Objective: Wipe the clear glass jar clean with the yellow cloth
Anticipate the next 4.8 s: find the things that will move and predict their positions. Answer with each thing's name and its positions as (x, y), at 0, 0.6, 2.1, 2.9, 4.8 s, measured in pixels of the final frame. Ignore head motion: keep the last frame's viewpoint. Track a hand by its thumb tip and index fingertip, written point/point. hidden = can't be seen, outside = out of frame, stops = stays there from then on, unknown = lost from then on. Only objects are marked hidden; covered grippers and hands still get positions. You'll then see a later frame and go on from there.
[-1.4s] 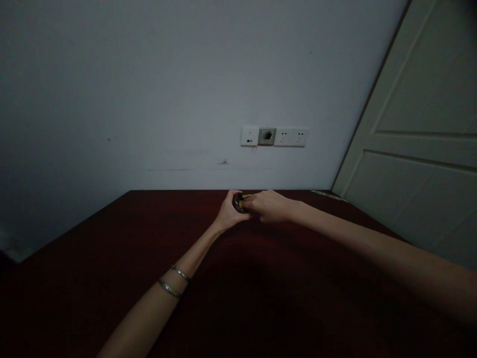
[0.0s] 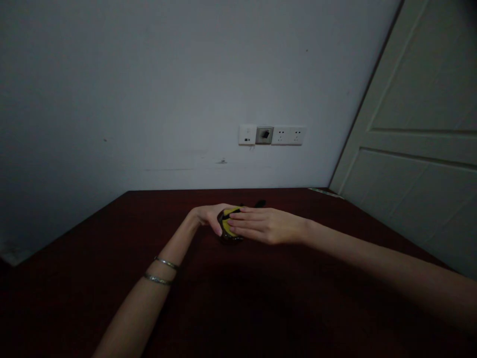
clear glass jar: (228, 228) (232, 230) (231, 187) (227, 194) (232, 222)
yellow cloth with black trim: (233, 220) (240, 221) (250, 166) (233, 194) (233, 218)
left hand: (221, 237)/(244, 218) (227, 245)/(244, 230) (240, 199)/(223, 169) (236, 204)/(221, 176) (228, 226)/(242, 210)
right hand: (247, 235)/(231, 233) (246, 236)/(231, 234) (251, 174)/(245, 156) (234, 199)/(226, 188) (243, 226)/(223, 227)

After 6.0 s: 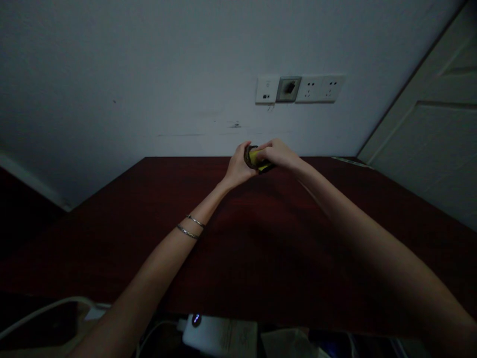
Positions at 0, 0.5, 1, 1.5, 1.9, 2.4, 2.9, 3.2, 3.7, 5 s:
clear glass jar: (251, 157) (254, 161) (236, 186) (247, 182) (251, 149) (249, 139) (252, 146) (254, 148) (252, 150) (246, 166)
yellow cloth with black trim: (259, 159) (278, 146) (242, 177) (257, 171) (264, 141) (261, 148) (274, 139) (291, 133) (299, 117) (255, 156)
left hand: (263, 171)/(253, 143) (261, 173)/(256, 146) (229, 190)/(244, 181) (241, 191)/(259, 181) (259, 165)/(264, 142) (258, 156)/(257, 119) (259, 158)/(252, 126) (256, 140)/(256, 143) (242, 133)/(255, 144) (250, 149)/(257, 162)
right hand: (259, 158)/(255, 161) (281, 150)/(269, 141) (257, 191)/(237, 187) (264, 187)/(246, 188) (266, 162)/(250, 153) (256, 144)/(250, 149) (283, 135)/(269, 126) (299, 129)/(290, 121) (302, 118)/(314, 101) (261, 176)/(245, 171)

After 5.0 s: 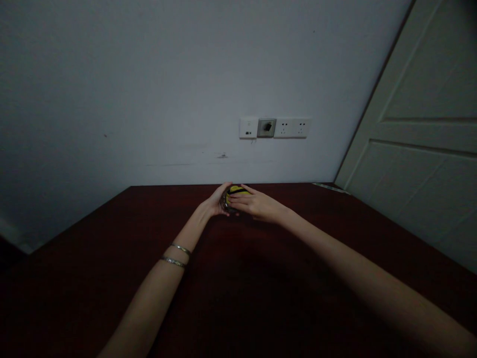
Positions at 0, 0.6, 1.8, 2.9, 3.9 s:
clear glass jar: (230, 201) (232, 196) (230, 191) (233, 195) (231, 187)
yellow cloth with black trim: (237, 192) (242, 190) (267, 187) (242, 190) (253, 169)
left hand: (233, 185)/(240, 197) (234, 182)/(239, 192) (225, 177)/(236, 184) (238, 183)/(240, 191) (221, 179)/(237, 182)
right hand: (244, 211)/(228, 207) (246, 209)/(229, 199) (269, 193)/(257, 175) (247, 210)/(232, 198) (251, 178)/(249, 156)

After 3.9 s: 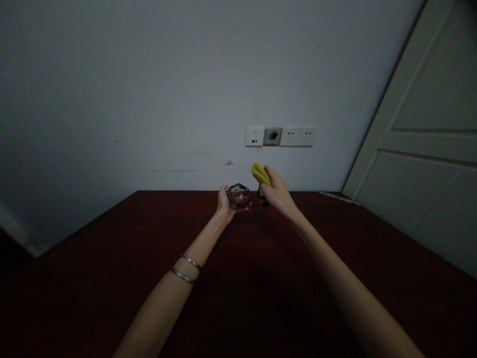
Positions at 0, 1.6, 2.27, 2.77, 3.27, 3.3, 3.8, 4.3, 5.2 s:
clear glass jar: (238, 196) (231, 197) (237, 208) (237, 201) (232, 191) (231, 191) (230, 189) (238, 197) (242, 191)
yellow cloth with black trim: (262, 179) (249, 199) (242, 198) (242, 190) (240, 187) (239, 187) (228, 199) (262, 181) (235, 199)
left hand: (229, 187)/(244, 190) (226, 186)/(237, 188) (242, 190)/(255, 200) (236, 185)/(250, 191) (224, 182)/(236, 183) (223, 182)/(234, 183) (220, 185)/(229, 186) (230, 188)/(245, 190) (233, 184)/(244, 183)
right hand: (259, 188)/(258, 165) (271, 209)/(242, 193) (246, 209)/(233, 190) (249, 201)/(240, 185) (245, 196)/(237, 184) (243, 197)/(236, 184) (232, 211)/(225, 192) (260, 181)/(255, 171) (242, 206)/(231, 196)

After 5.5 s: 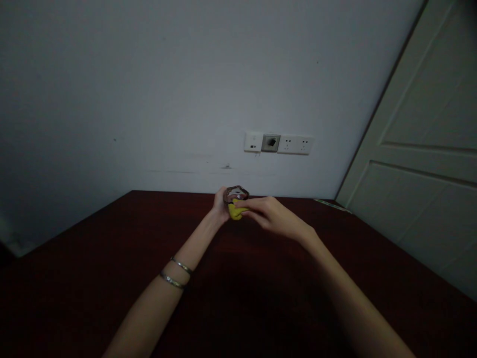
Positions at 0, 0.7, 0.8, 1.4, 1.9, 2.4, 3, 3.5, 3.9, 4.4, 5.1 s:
clear glass jar: (236, 197) (234, 197) (232, 197) (230, 193) (237, 206) (241, 214) (248, 203) (246, 201) (244, 205) (240, 202) (242, 204)
yellow cloth with black trim: (237, 210) (242, 194) (239, 193) (239, 211) (281, 215) (273, 229) (271, 220) (267, 221) (290, 207) (286, 203) (258, 196)
left hand: (229, 188)/(240, 189) (226, 188)/(238, 189) (223, 187)/(234, 187) (221, 188)/(233, 189) (232, 188)/(253, 197) (237, 191)/(258, 210) (234, 189)/(251, 200) (236, 189)/(251, 198) (237, 189)/(251, 204) (233, 186)/(249, 198) (234, 187)/(247, 203)
right hand: (244, 214)/(232, 209) (254, 204)/(238, 193) (251, 205)/(237, 193) (240, 200)/(231, 194) (272, 191)/(263, 198) (248, 210)/(251, 221) (253, 197)/(261, 208) (247, 195)/(259, 203) (280, 173)/(276, 182) (287, 180)/(280, 178) (255, 193)/(253, 187)

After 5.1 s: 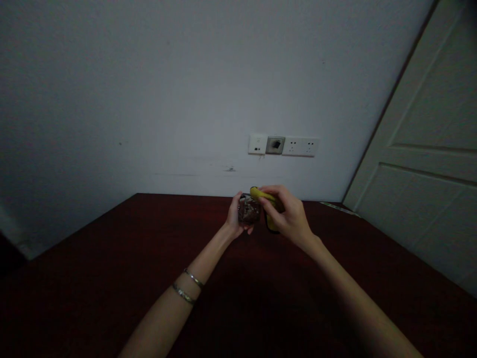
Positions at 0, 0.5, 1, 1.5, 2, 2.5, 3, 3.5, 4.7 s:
clear glass jar: (249, 210) (249, 210) (248, 209) (247, 208) (246, 204) (246, 200) (246, 200) (247, 199) (258, 199)
yellow cloth with black trim: (266, 203) (261, 207) (259, 206) (259, 207) (251, 204) (255, 203) (262, 206) (264, 206) (278, 210)
right hand: (263, 200)/(260, 193) (255, 201)/(249, 189) (253, 203)/(246, 193) (253, 203)/(247, 191) (247, 214)/(238, 201) (250, 212)/(242, 201) (256, 209)/(253, 198) (258, 205)/(251, 197) (260, 204)/(267, 173)

